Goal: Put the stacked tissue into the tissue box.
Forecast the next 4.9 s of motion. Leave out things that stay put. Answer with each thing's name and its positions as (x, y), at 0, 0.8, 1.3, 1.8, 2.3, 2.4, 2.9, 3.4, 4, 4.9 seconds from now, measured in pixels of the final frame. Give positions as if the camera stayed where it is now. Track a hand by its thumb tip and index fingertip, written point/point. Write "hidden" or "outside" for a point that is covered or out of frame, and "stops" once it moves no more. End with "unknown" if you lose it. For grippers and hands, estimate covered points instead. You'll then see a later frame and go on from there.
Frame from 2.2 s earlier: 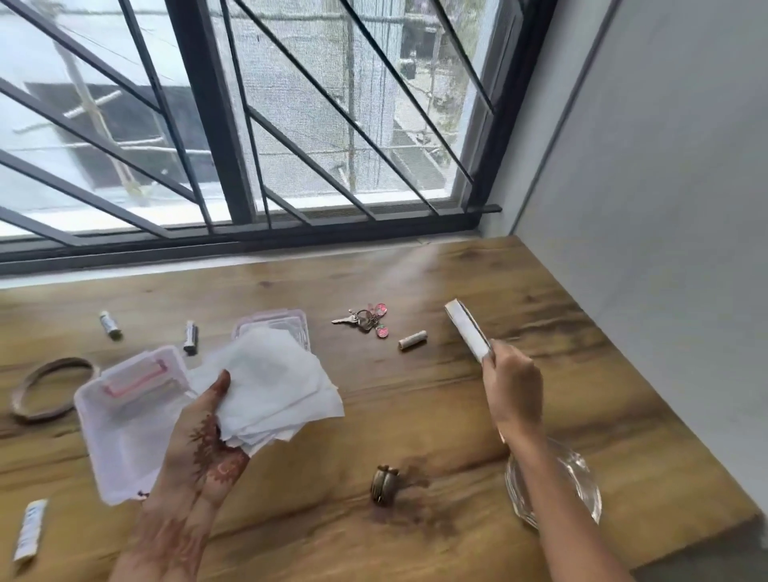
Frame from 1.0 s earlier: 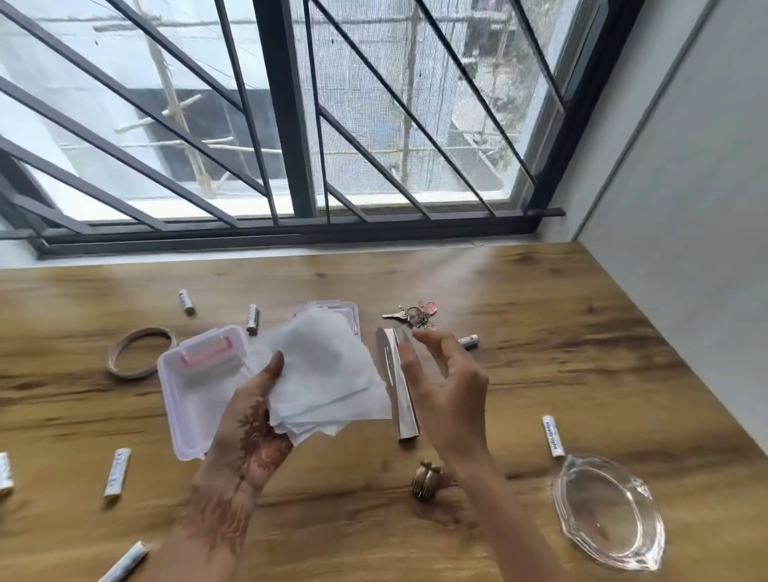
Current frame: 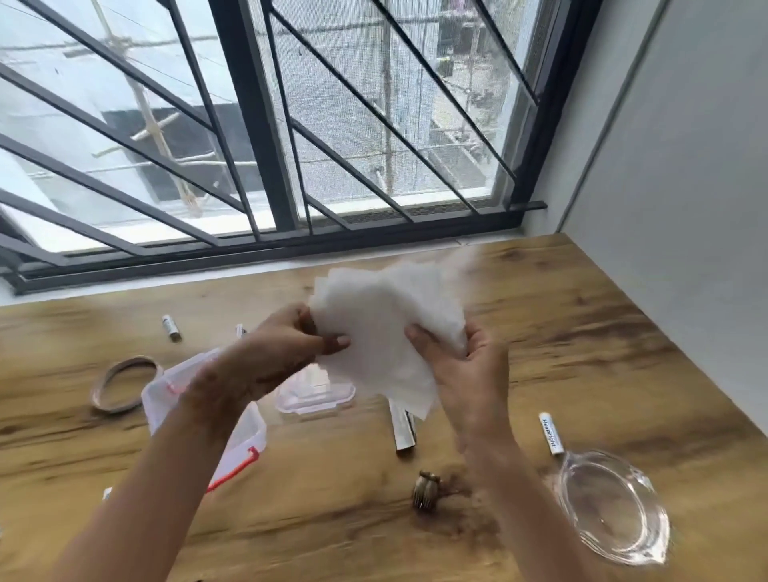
stack of white tissues: (386, 330) (361, 346) (366, 365) (383, 371) (387, 371) (386, 368) (444, 291) (602, 226) (615, 232) (615, 224)
metal tissue holder: (402, 426) (402, 426) (402, 426) (402, 426) (406, 392) (402, 397) (441, 311) (595, 219) (591, 228) (592, 246)
left hand: (351, 351)/(356, 345) (373, 323)/(391, 328) (343, 325)/(391, 336) (372, 336)/(400, 316) (383, 414)/(389, 385) (391, 415)/(402, 392) (440, 347)/(454, 326) (606, 223)/(635, 265) (607, 223)/(638, 255) (588, 236)/(544, 244)
right hand: (404, 325)/(417, 320) (385, 391)/(379, 344) (394, 404)/(392, 375) (389, 406)/(404, 371) (382, 420)/(418, 370) (384, 419)/(412, 373) (438, 353)/(448, 329) (584, 272)/(594, 254) (597, 276)/(604, 268) (586, 267)/(627, 240)

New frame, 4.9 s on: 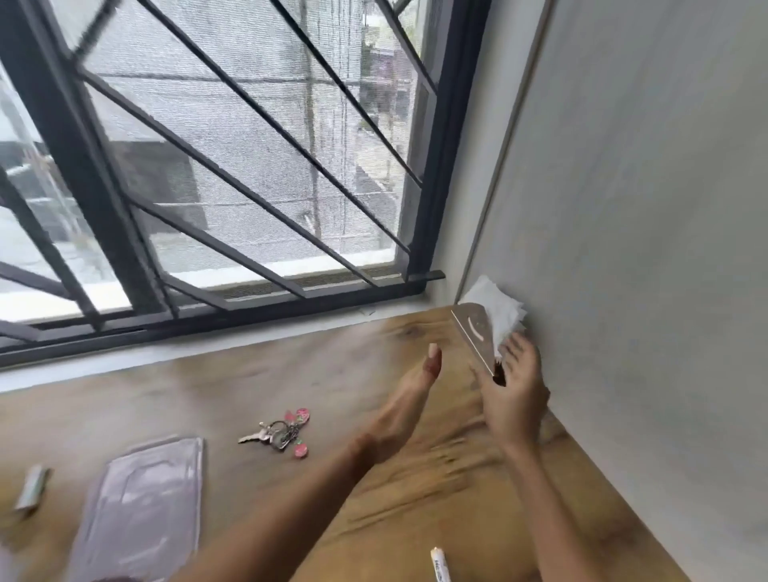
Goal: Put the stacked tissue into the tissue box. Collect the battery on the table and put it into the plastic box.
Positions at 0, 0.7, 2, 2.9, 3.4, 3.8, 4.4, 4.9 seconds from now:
left hand: (458, 350)/(427, 338) outside/(20, 572) unknown
right hand: (470, 363)/(507, 333) outside/(236, 555) outside unknown

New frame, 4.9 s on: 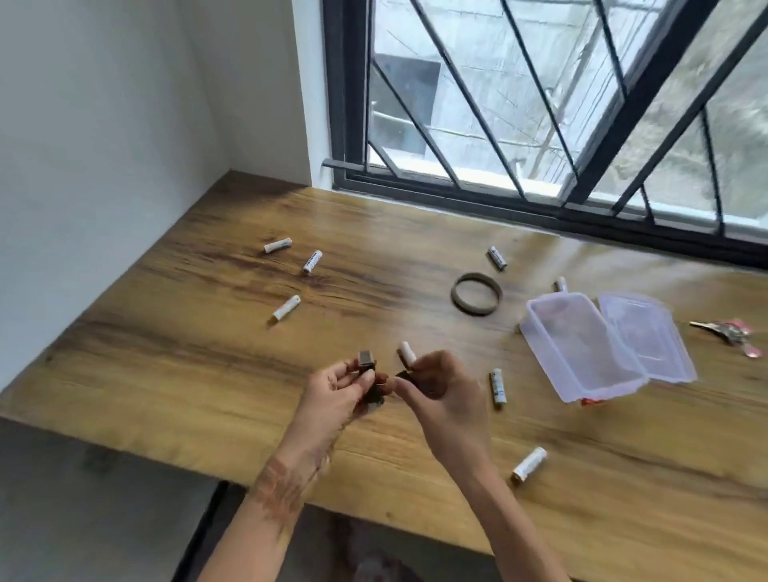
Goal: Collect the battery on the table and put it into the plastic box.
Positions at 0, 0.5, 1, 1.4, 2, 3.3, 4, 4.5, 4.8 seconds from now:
small black adapter: (403, 376) (563, 553) outside outside outside outside outside outside outside
black USB drive with silver ends: (370, 378) (524, 547) outside outside outside outside outside outside outside
left hand: (373, 373)/(378, 361) (544, 554)/(543, 529) outside outside outside outside outside outside outside
right hand: (384, 380)/(407, 375) (549, 540)/(550, 541) outside outside outside outside outside outside outside

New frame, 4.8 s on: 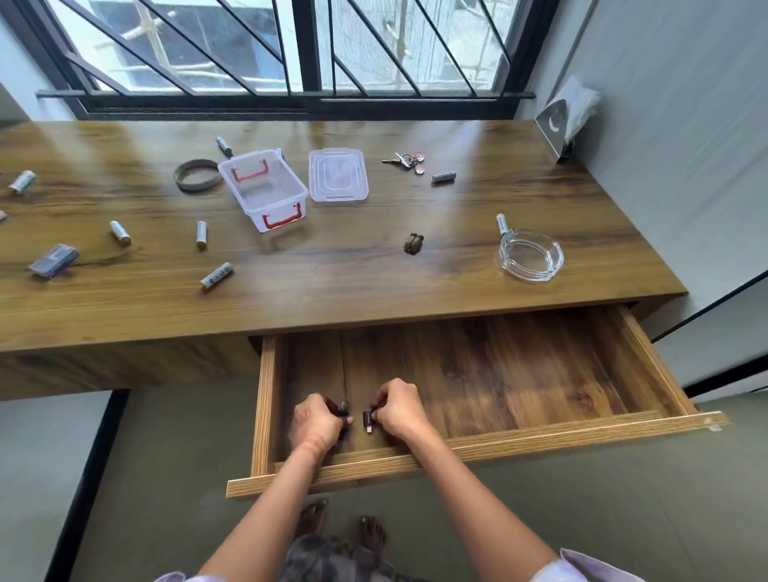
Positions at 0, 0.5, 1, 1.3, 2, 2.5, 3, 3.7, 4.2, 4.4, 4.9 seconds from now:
black USB drive with silver ends: (342, 416) (330, 431) (330, 431) (330, 431) hidden hidden hidden hidden hidden hidden hidden
wooden drawer: (478, 450) (478, 447) (479, 445) (471, 414) (472, 344) (467, 343) (489, 341) (489, 341) hidden hidden hidden
clear glass ashtray: (530, 256) (530, 256) (530, 256) (530, 256) (530, 256) (530, 256) (530, 256) (529, 257) (547, 227) (548, 183) (523, 133)
left hand: (356, 415)/(337, 411) (318, 426)/(310, 418) (318, 513)/(290, 450) (300, 500)/(291, 420) (307, 371)/(283, 292) (273, 328)/(286, 283) (369, 320)/(330, 293) (521, 251)/(499, 227) (523, 226)/(538, 203) (534, 178)/(539, 159) (512, 133)/(525, 121)
right hand: (379, 412)/(372, 404) (383, 406)/(389, 395) (359, 506)/(404, 440) (356, 474)/(400, 411) (410, 336)/(396, 284) (411, 315)/(395, 281) (387, 317)/(426, 271) (547, 256)/(560, 244) (581, 229)/(577, 212) (564, 191)/(576, 170) (519, 156)/(530, 128)

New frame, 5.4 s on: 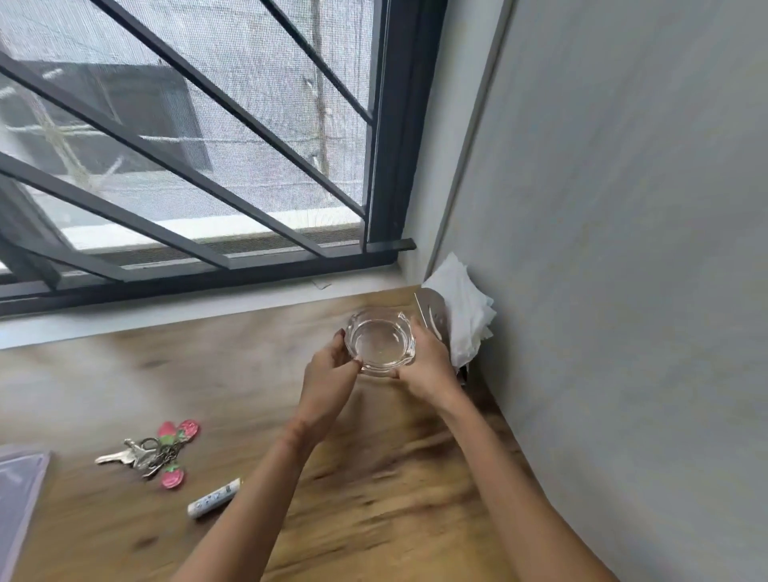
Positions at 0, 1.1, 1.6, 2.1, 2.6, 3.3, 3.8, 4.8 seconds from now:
white AA battery: (215, 498) (215, 498) (215, 498) (215, 498) (215, 498) (215, 498) (215, 498) (193, 510)
left hand: (362, 363)/(371, 332) outside outside outside outside outside outside outside
right hand: (388, 368)/(403, 318) outside/(164, 542) outside outside outside outside outside (204, 521)/(203, 505)

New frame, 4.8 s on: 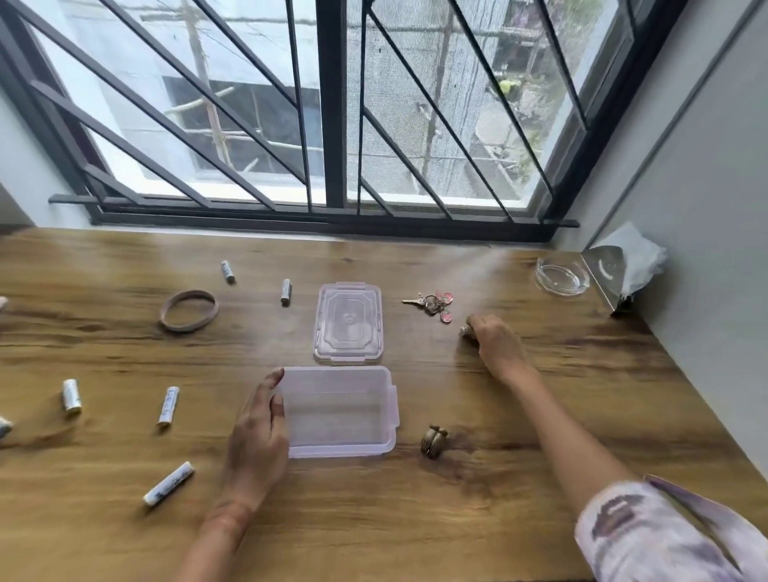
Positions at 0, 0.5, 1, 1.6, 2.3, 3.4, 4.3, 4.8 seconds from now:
white AA battery: (468, 330) (361, 345) (293, 431) stops
white AA battery: (168, 484) (168, 484) (168, 484) (175, 465) (184, 444) (150, 417) (315, 365) hidden
white AA battery: (168, 406) (168, 406) (168, 406) (168, 406) (173, 396) (112, 397) (304, 363) hidden
white AA battery: (71, 396) (71, 396) (71, 396) (71, 396) (71, 396) (103, 381) (273, 369) hidden
left hand: (279, 394)/(283, 364) (270, 401)/(282, 367) (271, 400)/(281, 365) (198, 428)/(195, 398) (181, 388)/(163, 394) (118, 380)/(107, 393) (272, 332)/(275, 367) (278, 392)/(286, 356)
right hand: (482, 331)/(475, 328) (368, 355)/(358, 346) (305, 419)/(290, 400) (228, 427)/(207, 416) (180, 450)/(185, 465) (141, 420)/(136, 418) (274, 367)/(292, 356) (302, 405)/(289, 395)

